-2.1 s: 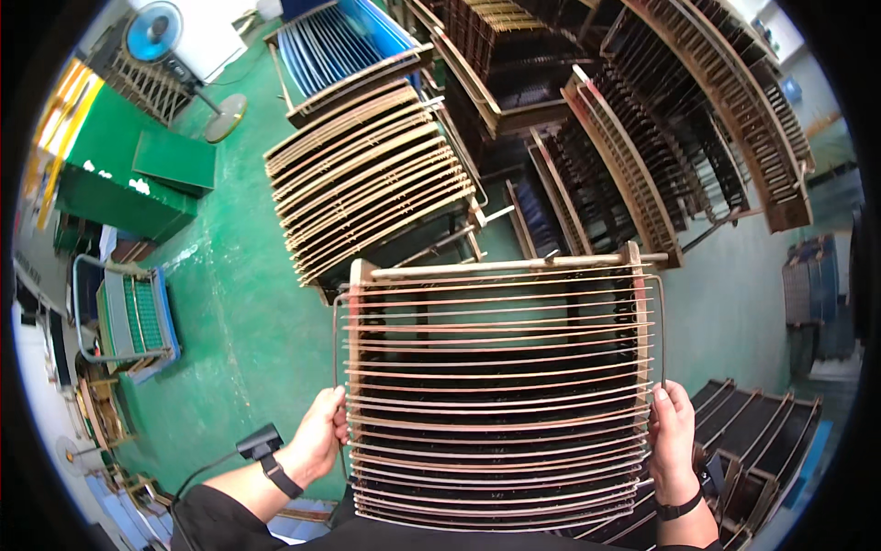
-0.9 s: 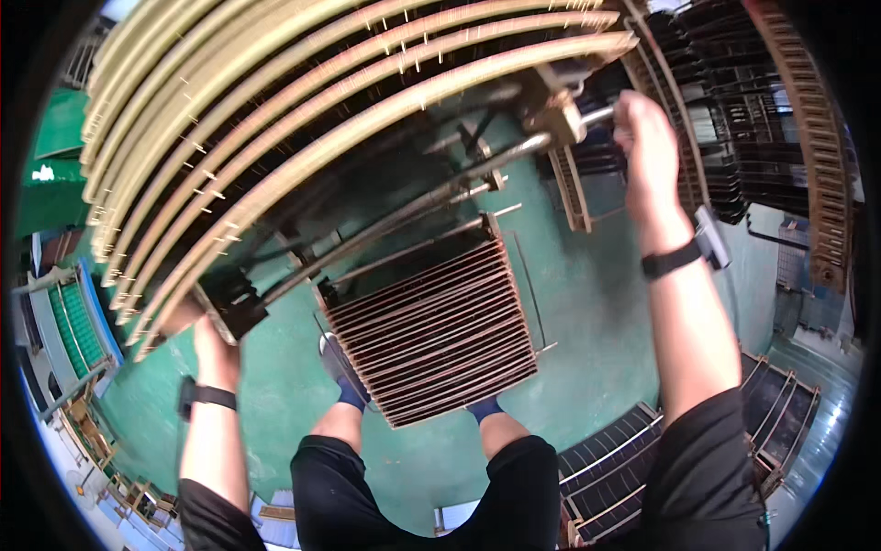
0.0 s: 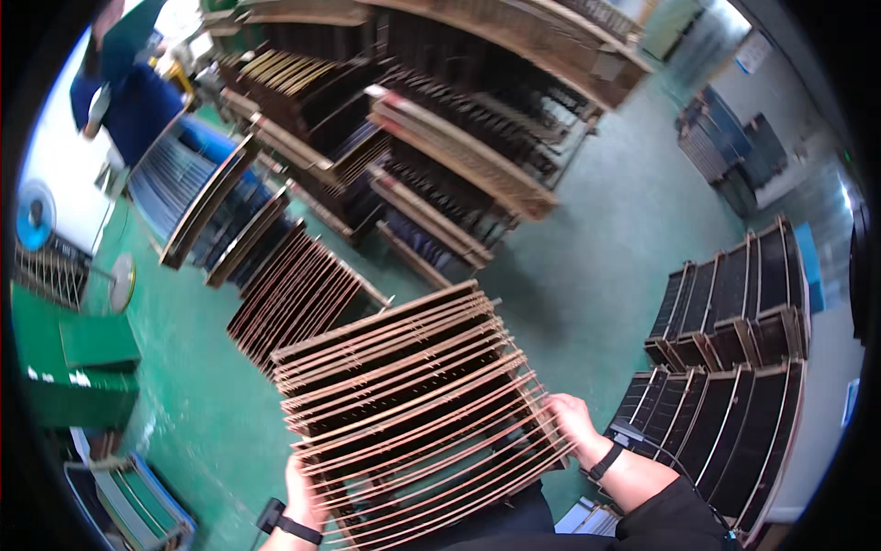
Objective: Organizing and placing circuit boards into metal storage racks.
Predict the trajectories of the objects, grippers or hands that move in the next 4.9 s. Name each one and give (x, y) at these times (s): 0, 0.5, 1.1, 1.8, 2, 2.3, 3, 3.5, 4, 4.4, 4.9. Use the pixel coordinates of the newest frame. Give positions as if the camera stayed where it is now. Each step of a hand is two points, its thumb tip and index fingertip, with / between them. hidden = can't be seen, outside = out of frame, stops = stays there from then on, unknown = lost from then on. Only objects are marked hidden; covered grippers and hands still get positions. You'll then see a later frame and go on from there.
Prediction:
metal rack of gold-edged black boards: (420, 413) (670, 327) (683, 194) (609, 185) (592, 189) (588, 177) stops
metal rack full of black boards: hidden (555, 24) (555, 24) (555, 24) (555, 24) (555, 24) (553, 25) (576, 28) (660, 102) (662, 211) (599, 403)
left hand: (304, 446)/(328, 438) (536, 352)/(549, 364) (611, 194)/(612, 213) (566, 202)/(570, 212) (554, 206)/(557, 212) (555, 195)/(548, 207) (543, 24)/(529, 18) (572, 36)/(564, 43) (673, 108)/(674, 115) (678, 263)/(679, 268) (617, 549)/(619, 532)
right hand: (549, 402)/(542, 403) (682, 363)/(677, 364) (721, 238)/(717, 239) (638, 187)/(635, 190) (619, 187)/(616, 191) (617, 161)/(614, 165) (585, 20)/(580, 25) (613, 20)/(614, 24) (693, 85)/(691, 90) (679, 149)/(678, 158) (617, 269)/(622, 272)

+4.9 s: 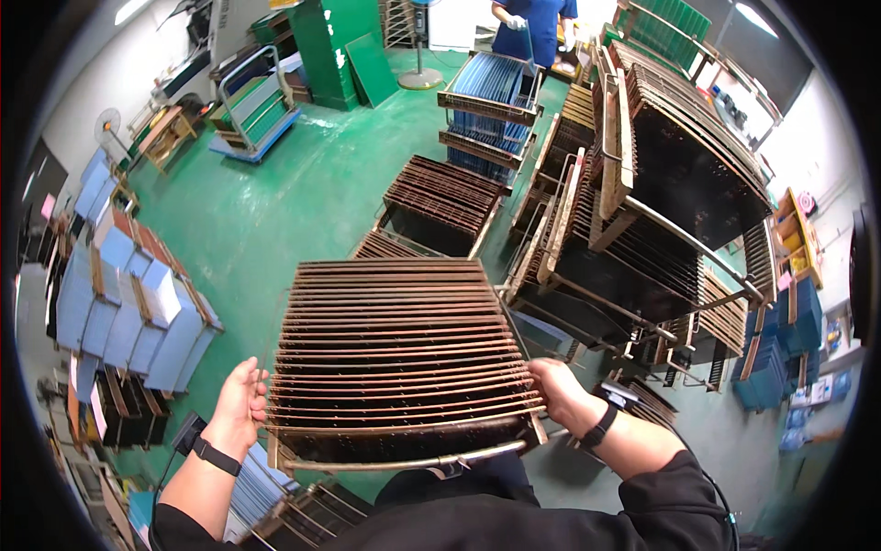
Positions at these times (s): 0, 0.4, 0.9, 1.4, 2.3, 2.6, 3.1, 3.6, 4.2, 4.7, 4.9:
metal rack of copper-edged black boards: (388, 248) (388, 248) (388, 248) (388, 248) (379, 284) (318, 262) (351, 118) (438, 128) (448, 148) (461, 124) (461, 124)
metal rack full of black boards: (399, 361) (375, 249) (430, 178) (457, 199) stops
left hand: (254, 358)/(268, 376) (267, 233)/(272, 250) (348, 136)/(353, 150) (348, 172)/(349, 178) (328, 260)/(329, 269) (245, 243)/(248, 255) (262, 107)/(273, 122) (370, 88)/(375, 100) (372, 99)/(376, 102) (438, 144)/(447, 144) (495, 317)/(497, 317)
right hand: (527, 367)/(526, 372) (476, 262)/(470, 268) (497, 194)/(493, 198) (518, 218)/(521, 222) (446, 303)/(440, 311) (382, 260)/(382, 272) (457, 107)/(455, 107) (536, 123)/(532, 124) (502, 208)/(510, 211) (421, 532)/(421, 535) (531, 489)/(543, 488)

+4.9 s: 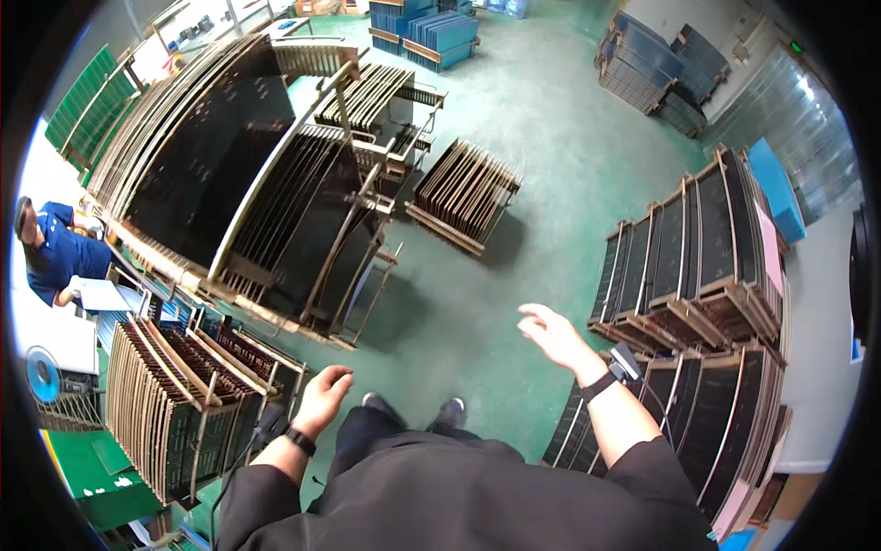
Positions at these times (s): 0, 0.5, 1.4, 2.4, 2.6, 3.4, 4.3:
partly filled metal rack of black boards: (374, 103) (374, 103) (374, 103) (374, 103) (374, 103) (372, 113) (314, 93)
left hand: (349, 380)/(350, 375) (478, 241)/(475, 245) (509, 198)/(502, 206) (505, 132)/(504, 138) (493, 133)/(493, 141) (433, 145)/(431, 147) (355, 109)/(356, 119)
right hand: (528, 328)/(526, 312) (618, 317)/(618, 318) (547, 93)/(540, 93) (424, 48)/(419, 53) (400, 49)/(394, 55) (347, 119)/(352, 125) (273, 80)/(275, 87)

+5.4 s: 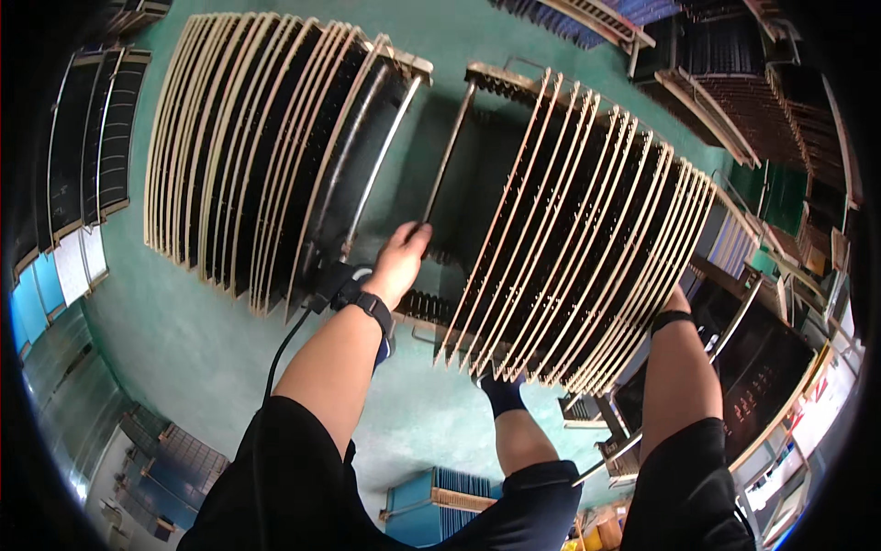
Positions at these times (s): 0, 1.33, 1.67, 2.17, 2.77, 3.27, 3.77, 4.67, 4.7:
metal rack of gold-edged black boards: (268, 163) (268, 163) (268, 163) (378, 169) (544, 118) hidden hidden (671, 256) (671, 256)
metal rack of gold-edged black boards: (567, 234) (164, 182) (148, 201) (159, 191) (268, 111) (495, 104) (674, 210) (465, 91) (465, 91)
left hand: (425, 224)/(422, 224) (187, 258)/(211, 262) (257, 300)/(269, 295) (414, 301)/(412, 289) (581, 191)/(559, 185) (383, 101)/(415, 149) (286, 156)/(330, 166) unknown
right hand: (651, 240)/(632, 240) (249, 191)/(246, 214) (388, 175)/(370, 187) (387, 171)/(382, 178) (536, 159)/(524, 167) (743, 262)/(713, 235) (720, 329)/(688, 316) (773, 441)/(772, 433) (762, 437)/(758, 431)

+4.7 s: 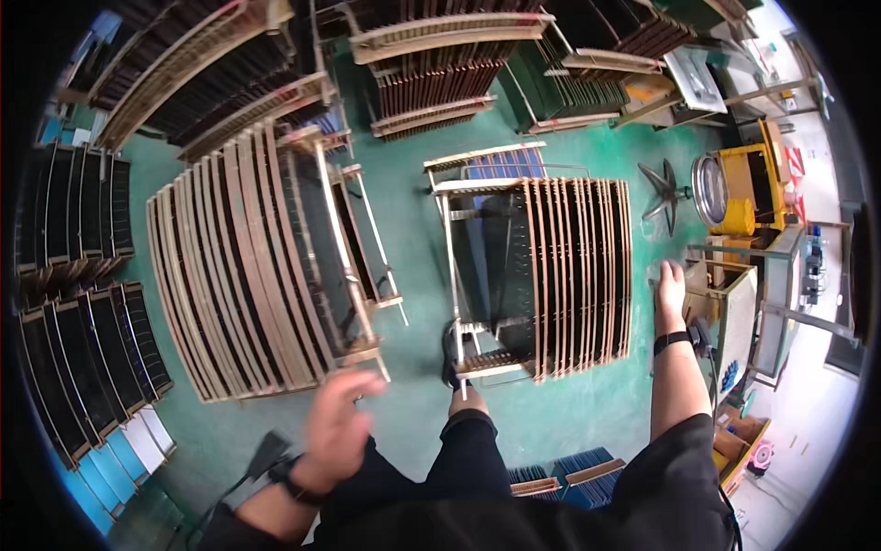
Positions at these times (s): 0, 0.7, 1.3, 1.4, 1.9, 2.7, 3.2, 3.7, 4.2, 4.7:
partly filled metal rack of black boards: (540, 278) (539, 289) (590, 356) (581, 409) (60, 412) (59, 428) hidden hidden hidden hidden
left hand: (350, 407)/(347, 370) (469, 323)/(461, 318) (443, 453)/(439, 426) (351, 517)/(352, 488) (70, 394)/(79, 389) (194, 462)/(187, 454) outside/(231, 548) outside outside outside
right hand: (656, 258)/(656, 256) (604, 287)/(590, 290) (684, 322)/(666, 328) (713, 320)/(691, 326) (303, 306)/(292, 284) unknown

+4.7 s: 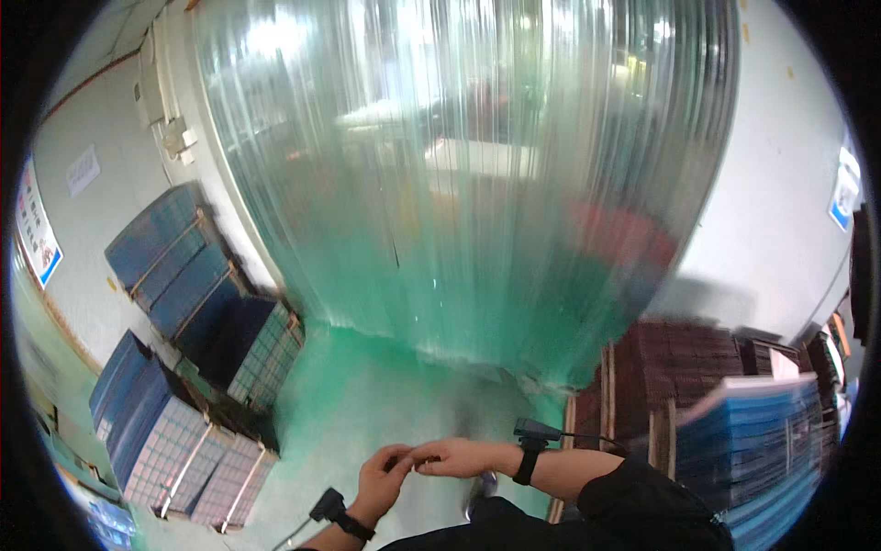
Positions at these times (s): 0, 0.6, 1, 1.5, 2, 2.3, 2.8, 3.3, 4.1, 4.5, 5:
clear plastic strip curtain: (468, 186) (502, 106) (607, 202) (452, 81) stops
left hand: (409, 458)/(409, 448) (519, 239)/(526, 229) (503, 206)/(503, 200) (524, 174)/(522, 171) (532, 168)/(527, 167) (533, 168)/(529, 168) (535, 143)/(533, 146) (526, 150)/(523, 154) (503, 146)/(499, 149) (504, 144)/(502, 148) (505, 129)/(503, 132)
right hand: (420, 469)/(405, 461) (567, 227)/(560, 222) (662, 209)/(664, 207) (677, 233)/(679, 235) (642, 181)/(644, 183) (598, 157)/(597, 158) (592, 166)/(593, 169) (541, 141)/(539, 142) (529, 141)/(528, 144) (532, 147)/(532, 149) (515, 137)/(515, 136)

